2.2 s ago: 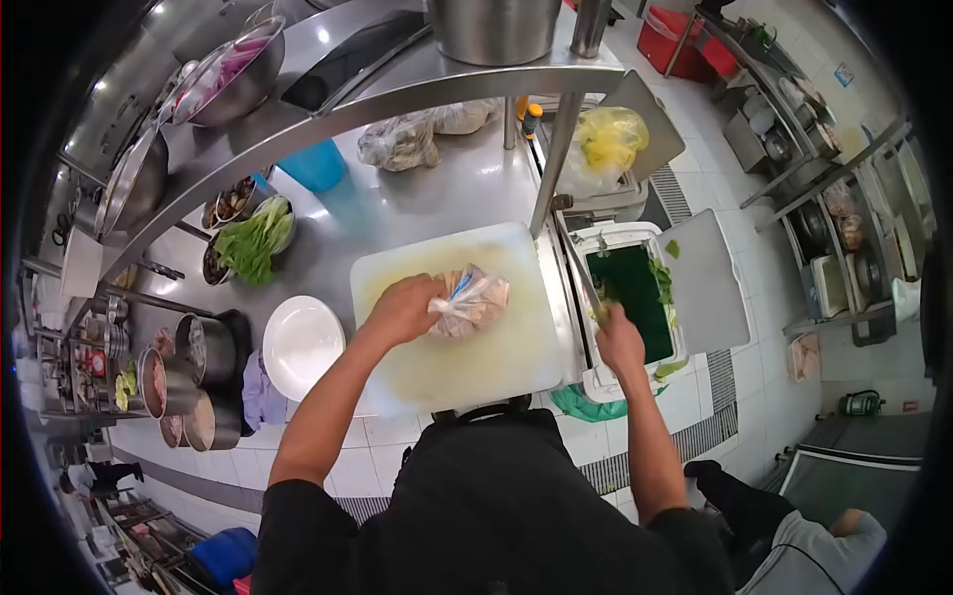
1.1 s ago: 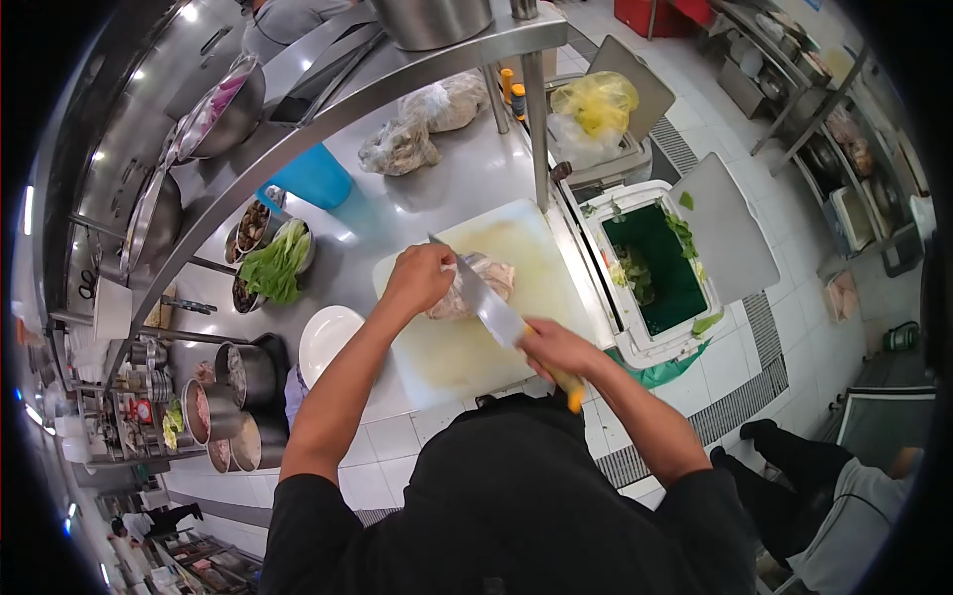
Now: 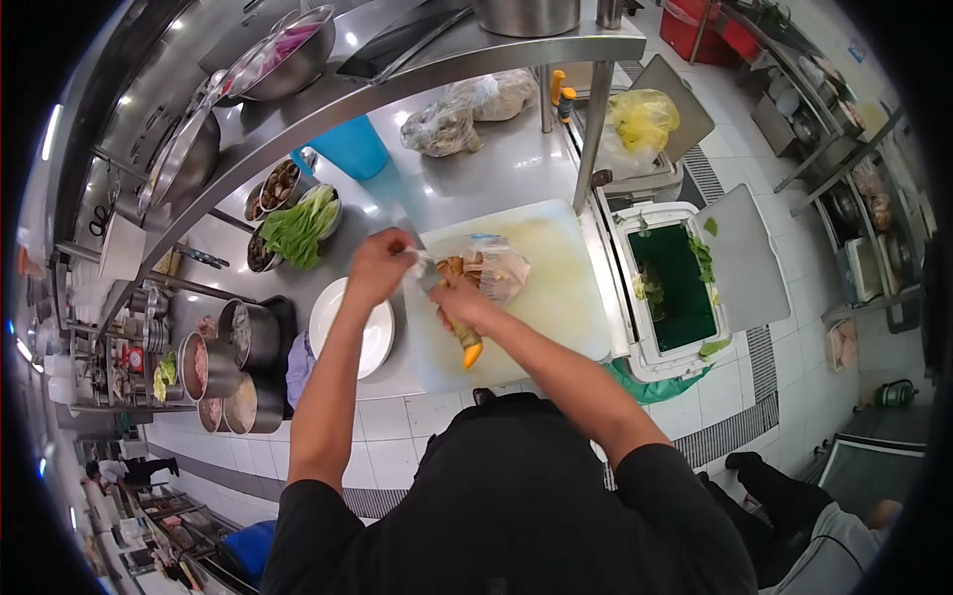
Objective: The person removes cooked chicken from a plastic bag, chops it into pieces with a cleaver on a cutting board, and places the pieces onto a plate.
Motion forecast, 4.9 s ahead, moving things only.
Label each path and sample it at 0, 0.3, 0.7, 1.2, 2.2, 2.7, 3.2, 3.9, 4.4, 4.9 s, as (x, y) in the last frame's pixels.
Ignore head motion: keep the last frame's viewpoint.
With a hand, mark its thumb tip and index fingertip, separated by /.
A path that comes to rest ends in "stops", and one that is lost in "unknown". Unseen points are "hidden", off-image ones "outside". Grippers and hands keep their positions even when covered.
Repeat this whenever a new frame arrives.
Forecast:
yellow-handled knife: (441, 295) (550, 305) (579, 320) (593, 332) (482, 259) (477, 275) (491, 283) (598, 320) (558, 326) (453, 315)
clear plastic bag of cooked chicken: (482, 271) (471, 291) (477, 292) (473, 290) (449, 270) (445, 295) (445, 295) (445, 295) (445, 295) (429, 299)
white plate: (351, 327) (351, 327) (351, 327) (351, 327) (351, 327) (351, 327) (357, 326) (495, 175) (504, 164) (504, 164)
cooked chicken piece: hidden hidden hidden hidden (423, 200) (409, 254) (386, 276) (386, 276) (386, 276) (380, 282)
left hand: (410, 256)/(408, 249) (366, 309)/(368, 301) (457, 250)/(460, 212) (461, 258)/(468, 236) (420, 207)/(412, 200) (411, 263)/(397, 253) (337, 370)/(320, 368) (463, 197)/(467, 198) (373, 262)/(360, 254) (388, 284)/(375, 279)
right hand: (432, 299)/(432, 298) (556, 335)/(556, 331) (586, 352)/(588, 353) (595, 367)/(598, 366) (493, 279)/(505, 284) (498, 304)/(514, 299) (513, 312)/(524, 302) (602, 365)/(611, 360) (576, 361)/(587, 353) (470, 340)/(483, 329)

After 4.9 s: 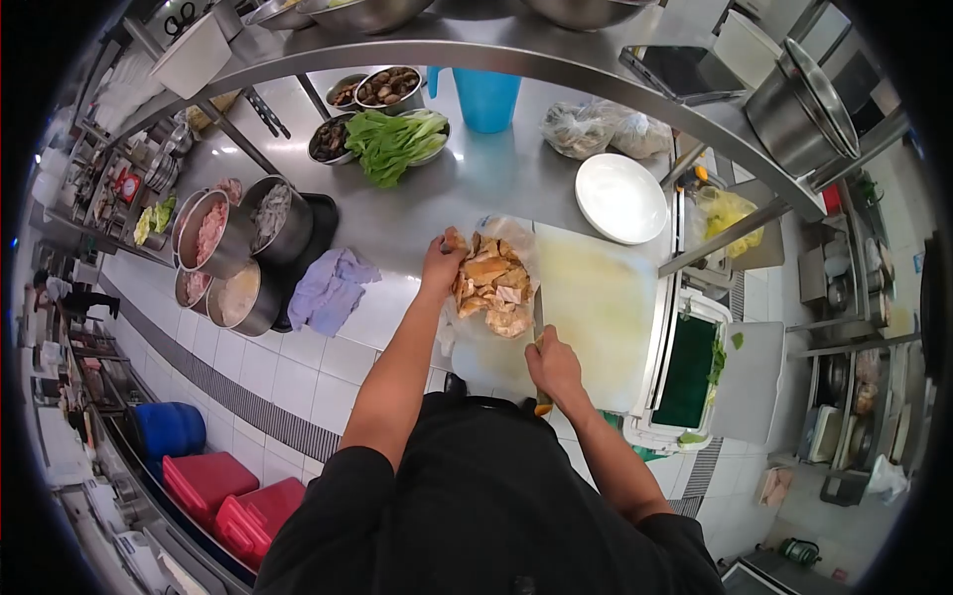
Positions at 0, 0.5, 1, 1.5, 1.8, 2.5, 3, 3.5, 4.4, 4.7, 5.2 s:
yellow-handled knife: (538, 318) (488, 313) (664, 389) (675, 382) (676, 363) stops
clear plastic bag of cooked chicken: (493, 281) (435, 267) (409, 269) stops
steel cleaver: hidden hidden hidden hidden hidden (724, 291) (653, 364) (565, 303) (592, 302) (573, 287) (578, 285)
cooked chicken piece: (451, 239) (406, 235) (394, 236) (381, 238) (373, 239) (530, 305) (556, 327) (550, 328) stops
left hand: (463, 247)/(446, 234) (410, 230)/(412, 220) (395, 223)/(382, 216) (390, 225)/(373, 214) (368, 226)/(352, 213) (520, 313)/(514, 287) (546, 341)/(548, 316) (537, 337)/(538, 325) stops
right hand: (531, 346)/(546, 340) (485, 339)/(499, 332) (649, 420)/(658, 418) (672, 388)/(673, 394) (695, 288)/(704, 296) (762, 316)/(763, 311) (631, 418)/(647, 402) (573, 349)/(583, 351) (597, 342)/(603, 347) (577, 344)/(587, 342) (586, 326)/(596, 332)

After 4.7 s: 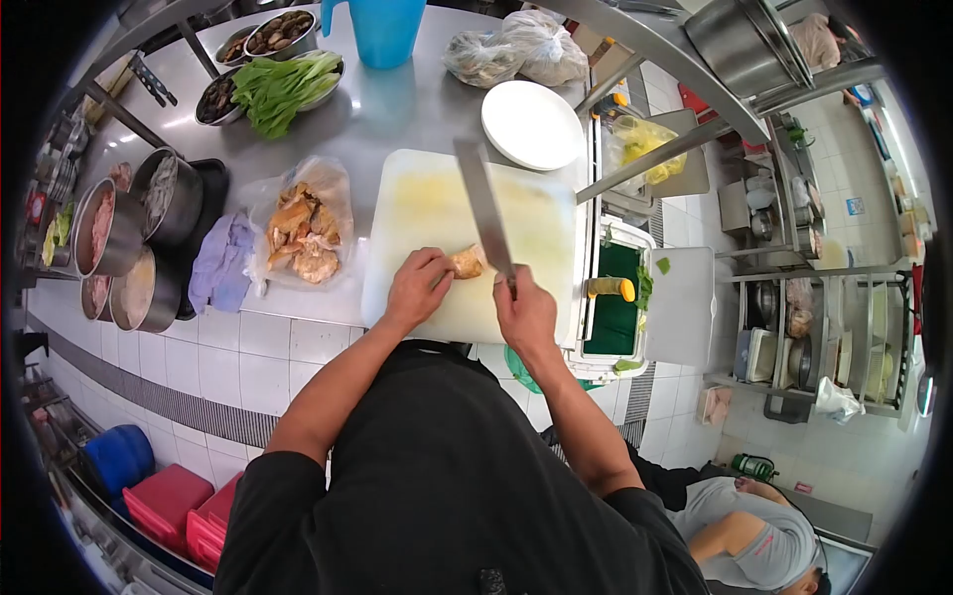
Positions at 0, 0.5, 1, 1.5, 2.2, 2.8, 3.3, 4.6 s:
steel cleaver: (485, 216) (491, 214) (482, 220) (447, 233) (438, 253) (468, 226) (452, 215) (419, 250)
cooked chicken piece: (466, 263) (462, 267) (456, 267) (453, 260) (499, 230) stops
cooked chicken piece: hidden hidden hidden hidden (286, 212) (439, 254) (433, 258) (508, 243)
left hand: (448, 274)/(449, 266) (447, 275)/(449, 268) (448, 274)/(448, 267) (447, 279)/(447, 275) (290, 221)/(282, 201) (427, 266)/(429, 244) (426, 268)/(425, 258) (323, 279)/(310, 250)
right hand: (497, 278)/(508, 275) (505, 258)/(515, 264) (498, 267)/(507, 263) (467, 277)/(479, 276) (466, 293)/(475, 291) (488, 278)/(496, 270) (469, 263)/(478, 256) (442, 292)/(454, 294)

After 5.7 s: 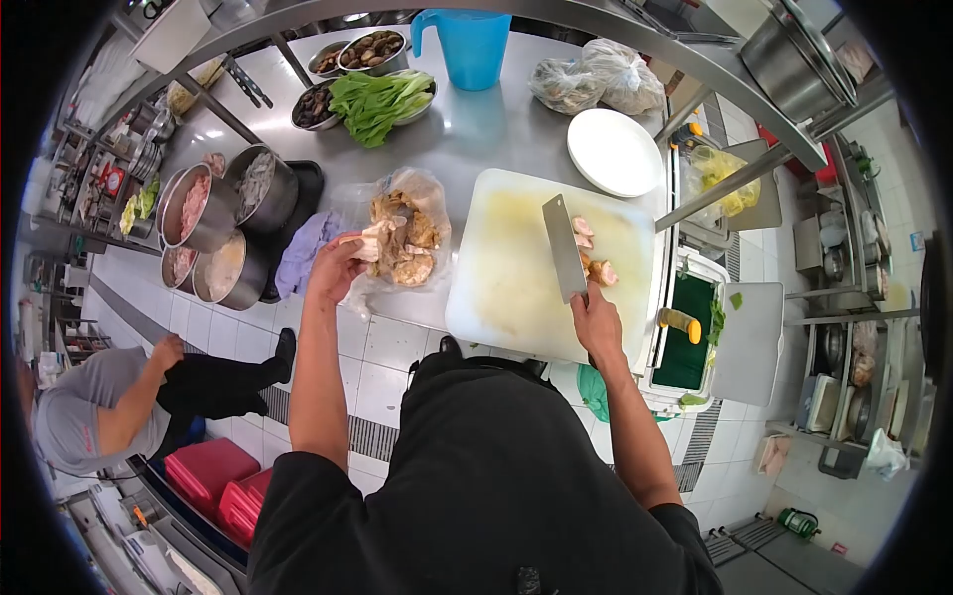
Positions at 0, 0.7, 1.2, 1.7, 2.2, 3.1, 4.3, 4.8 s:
steel cleaver: (566, 254) (567, 254) (589, 203) (560, 203) (545, 208) (543, 243) (549, 250) (531, 247)
cooked chicken piece: (366, 244) (533, 272) (536, 278) (534, 279) (534, 279) (569, 255) stops
large cooked chicken piece: (390, 232) (390, 232) (390, 232) (390, 232) (390, 232) (384, 202) (521, 278) (521, 274)
left hand: (356, 241)/(361, 234) (526, 284)/(532, 276) (524, 296)/(524, 287) (519, 300)/(519, 293) (513, 301)/(515, 296) (387, 220)/(377, 213) (507, 295)/(507, 259) (516, 291)/(508, 261)
right hand: (576, 295)/(585, 296) (577, 296)/(585, 298) (589, 275)/(597, 269) (576, 265)/(586, 267) (564, 271)/(575, 273) (555, 291)/(566, 292) (560, 300)/(569, 300) (547, 293)/(557, 294)

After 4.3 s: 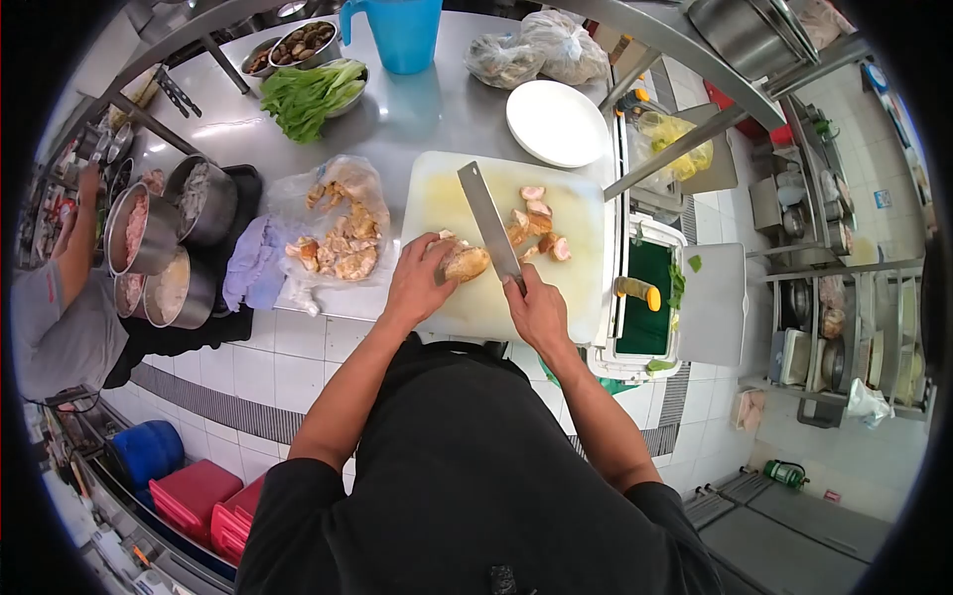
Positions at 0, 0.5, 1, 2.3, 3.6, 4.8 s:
steel cleaver: (491, 229) (473, 228) (492, 197) (465, 235) (494, 236) (529, 234)
large cooked chicken piece: (463, 262) (464, 258) (467, 255) (458, 259) (460, 246) (494, 247)
left hand: (453, 280)/(449, 243) (462, 275)/(451, 245) (456, 279)/(448, 242) (456, 280)/(445, 251) (450, 280)/(444, 258) (489, 273)/(485, 231)
right hand: (507, 280)/(518, 279) (494, 274)/(505, 274) (510, 256)/(522, 257) (487, 275)/(497, 273) (512, 287)/(523, 291) (537, 288)/(545, 287)

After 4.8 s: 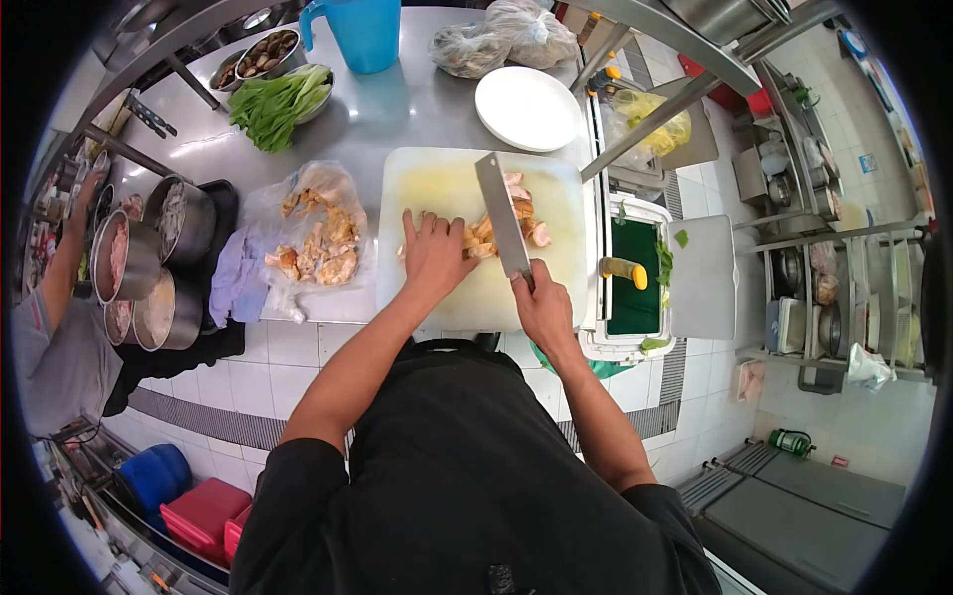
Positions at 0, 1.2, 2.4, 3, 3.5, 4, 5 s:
steel cleaver: (505, 222) (460, 221) (424, 189) (451, 268) (558, 241) (573, 251) (547, 221)
large cooked chicken piece: (471, 238) (433, 246) (433, 246) (438, 231) (448, 240) (453, 242) hidden
pile of chopped chicken: hidden hidden hidden (504, 217) (512, 216) (506, 217) (536, 187)
left hand: (469, 265)/(461, 223) (429, 286)/(417, 265) (420, 291)/(406, 276) (411, 255)/(396, 240) (501, 233)/(497, 210) (468, 203)/(457, 177) (523, 201)/(528, 159)
right hand: (517, 275)/(526, 274) (481, 277)/(493, 274) (449, 263)/(463, 258) (482, 307)/(494, 304) (561, 291)/(571, 300) (574, 296)/(581, 306) (553, 232)/(553, 242)

